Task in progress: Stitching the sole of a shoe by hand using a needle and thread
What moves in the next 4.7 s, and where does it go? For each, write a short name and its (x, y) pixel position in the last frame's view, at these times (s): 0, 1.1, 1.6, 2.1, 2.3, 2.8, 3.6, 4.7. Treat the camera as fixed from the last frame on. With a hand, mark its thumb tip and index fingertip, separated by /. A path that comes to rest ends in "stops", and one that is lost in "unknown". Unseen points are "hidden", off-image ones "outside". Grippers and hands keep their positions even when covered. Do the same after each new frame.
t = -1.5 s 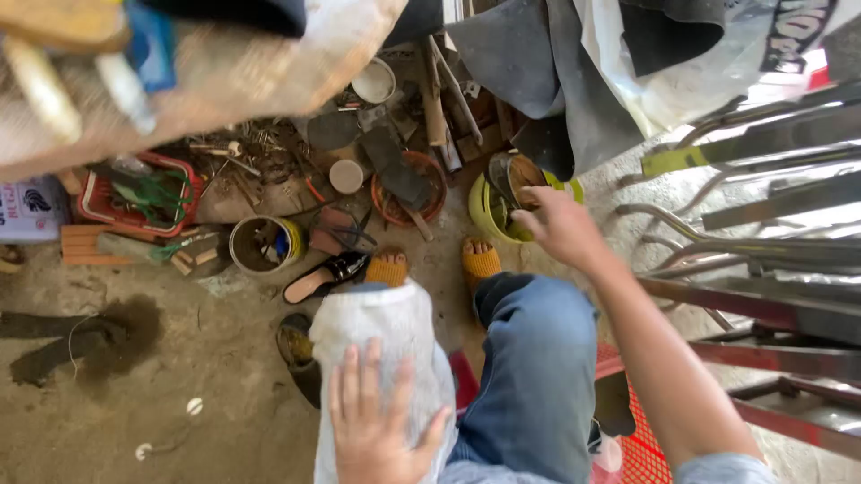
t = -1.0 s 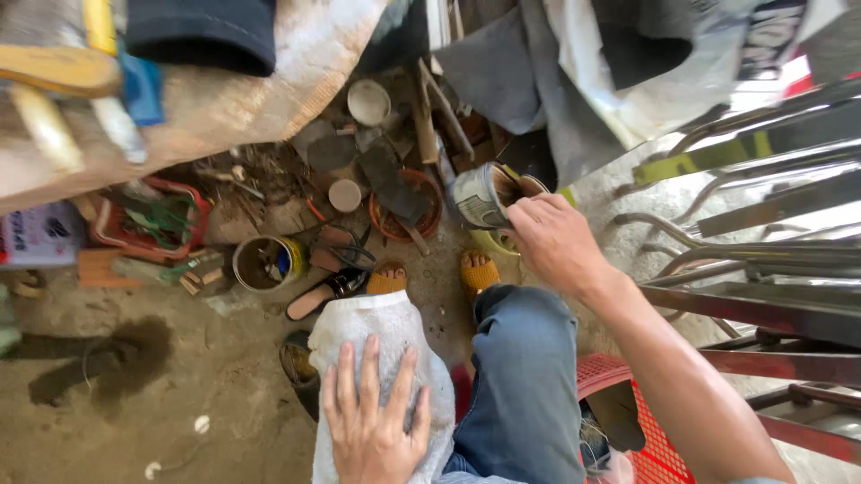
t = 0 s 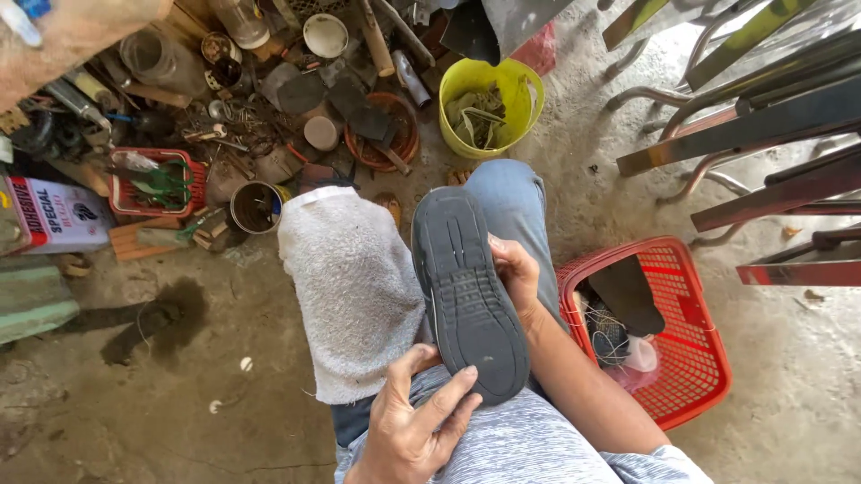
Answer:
dark gray loafer: (468, 296) (442, 283) (437, 287) (467, 293) (471, 292) (488, 295) (444, 270) (430, 280)
left hand: (473, 396)/(470, 373) (441, 297)/(437, 303) (413, 299)/(418, 293) (469, 346)/(436, 296) (476, 348)/(443, 301) (506, 363)/(477, 310) (448, 367)/(426, 316) (452, 378)/(409, 316)
right hand: (491, 243)/(482, 251) (456, 264)/(445, 256) (462, 255)/(442, 242) (481, 241)/(452, 234) (486, 243)/(455, 232) (501, 242)/(500, 253) (486, 222)/(463, 214) (430, 290)/(438, 286)

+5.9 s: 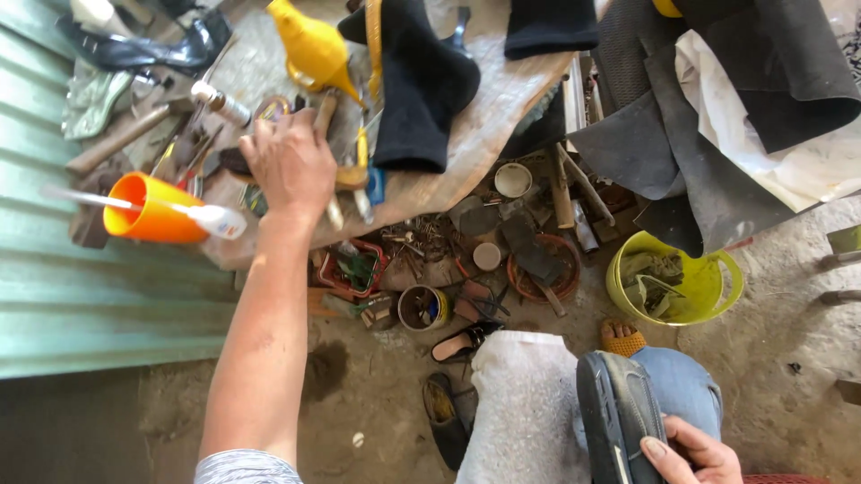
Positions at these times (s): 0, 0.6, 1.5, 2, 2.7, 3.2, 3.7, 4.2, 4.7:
dark gray loafer: (622, 419) (623, 416) (609, 416) (605, 422) (598, 432) (585, 435) (563, 449) stops
wooden-handled stitching awl: (324, 114) (258, 165) (289, 206) (349, 173) (327, 229) (356, 224) (284, 256) (261, 252) (327, 226)
wooden shoe brush: (289, 169) (289, 169) (289, 169) (285, 158) (241, 175) stops
whitish sharpening stick: (362, 203) (362, 203) (362, 203) (362, 203) (362, 203) (362, 203) (347, 204) (335, 220) (334, 197)
left hand: (321, 125)/(319, 122) (259, 182)/(251, 171) (303, 210)/(295, 200) (378, 180)/(359, 156) (358, 230)/(337, 209) (386, 214)/(361, 225) (325, 245)/(329, 247) (300, 248)/(266, 217) (338, 229)/(341, 202)
right hand: (643, 441)/(640, 437) (643, 441)/(639, 433) (627, 432)/(625, 428) (622, 436)/(614, 425) (606, 441)/(614, 459) (582, 447)/(594, 423) (548, 398)/(546, 368) (359, 230)/(352, 219) (355, 215)/(359, 210)

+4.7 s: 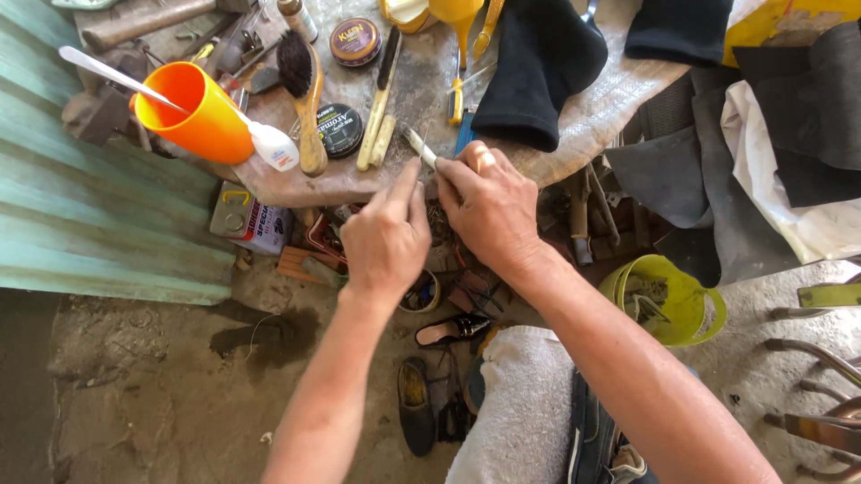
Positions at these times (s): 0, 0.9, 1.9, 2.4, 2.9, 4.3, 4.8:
dark gray loafer: (599, 433) (599, 433) (606, 442) outside outside outside outside
wooden-handled stitching awl: (408, 177) (418, 162) (481, 423) outside outside outside outside
left hand: (420, 184)/(422, 156) (414, 181)/(417, 162) (497, 419)/(494, 402) outside outside outside outside
right hand: (438, 173)/(441, 168) (438, 176)/(441, 167) (587, 473)/(606, 456) outside outside outside outside

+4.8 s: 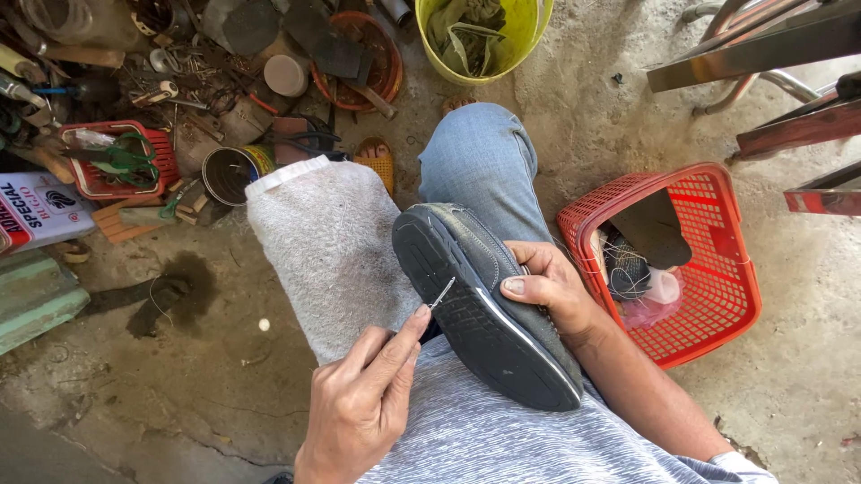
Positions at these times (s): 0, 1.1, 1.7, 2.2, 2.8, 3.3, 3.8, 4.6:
dark gray loafer: (487, 304) (457, 304) (458, 301) (455, 304) (405, 304) (422, 316) (409, 310) (415, 313)
wooden-handled stitching awl: (436, 301) (375, 309) hidden hidden hidden hidden hidden hidden
black rubber sole piece: (652, 229) (652, 229) (652, 229) (652, 229) (652, 229) (652, 229) (652, 229) (635, 217)
left hand: (413, 349)/(422, 311) (391, 318)/(418, 279) (391, 304)/(414, 271) (403, 293)/(410, 270) (358, 317)/(374, 305) (373, 300)/(378, 286) (370, 293)/(374, 277) (390, 289)/(384, 270)
right hand: (507, 288)/(482, 285) (438, 315)/(466, 306) (436, 312)/(465, 307) (429, 315)/(463, 308) (361, 383)/(394, 372) (554, 252)/(545, 243) (639, 287)/(634, 291) (639, 240)/(676, 207)

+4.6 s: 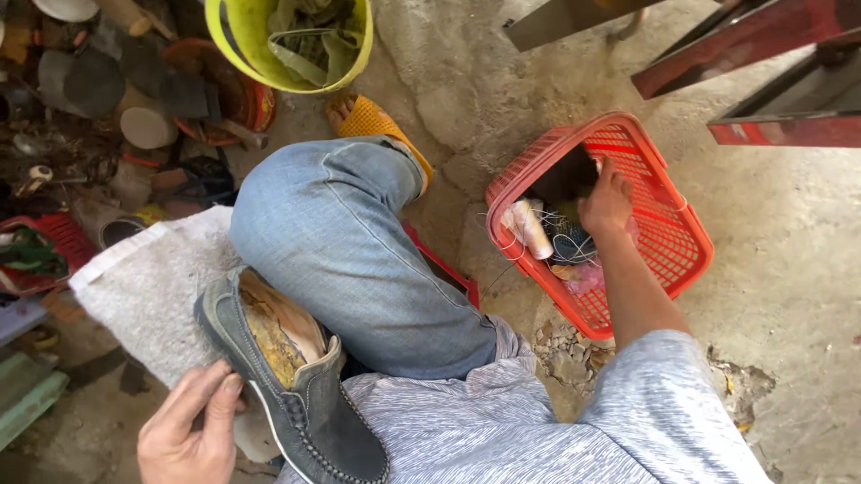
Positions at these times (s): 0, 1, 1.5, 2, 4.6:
dark gray loafer: (293, 380) (283, 388) (281, 394) (286, 394) outside
black rubber sole piece: (568, 177) (632, 218) stops
length of stitching thread: (570, 245) (564, 220) (556, 232) (548, 226) outside
left hand: (236, 382)/(227, 363) (227, 391)/(222, 376) (224, 385)/(231, 374) (232, 393)/(233, 379) outside
right hand: (578, 200)/(609, 156) (526, 189)/(535, 190) (563, 210)/(559, 211) (542, 192)/(535, 198) (348, 465)/(312, 410)

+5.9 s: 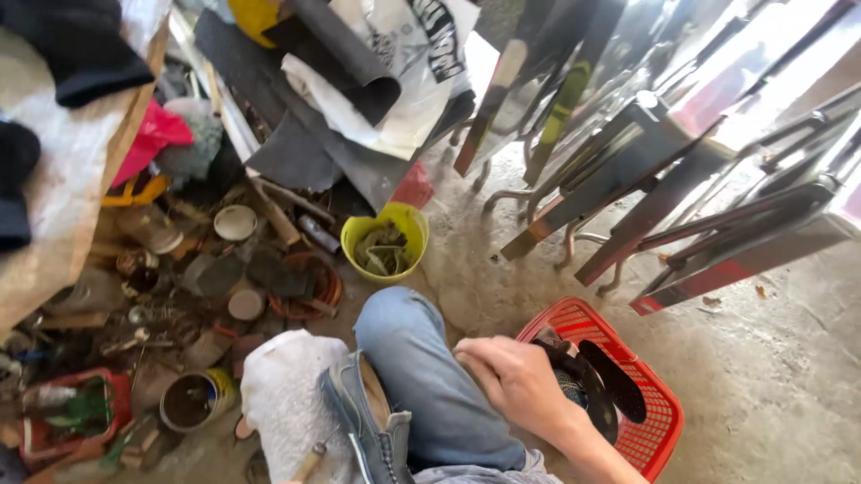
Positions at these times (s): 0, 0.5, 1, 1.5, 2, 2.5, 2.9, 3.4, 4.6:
dark gray loafer: (367, 423) (367, 423) (367, 423) (367, 423) (367, 423) (348, 453) (341, 465) (358, 460) (324, 471)
wooden-handled stitching awl: (309, 464) (309, 464) (309, 464) (309, 464) (309, 464) (333, 432) (335, 429) hidden hidden
length of stitching thread: hidden (381, 439) (388, 435) (390, 421) (360, 410) (371, 409) (392, 413) (416, 418) hidden
right hand: (460, 360)/(458, 355) (384, 464)/(373, 453) (410, 450)/(407, 451) (464, 415)/(461, 424) (524, 297)/(518, 298) (374, 399)/(360, 397) (363, 406)/(353, 400) (398, 404)/(386, 399) (394, 407)/(333, 391)

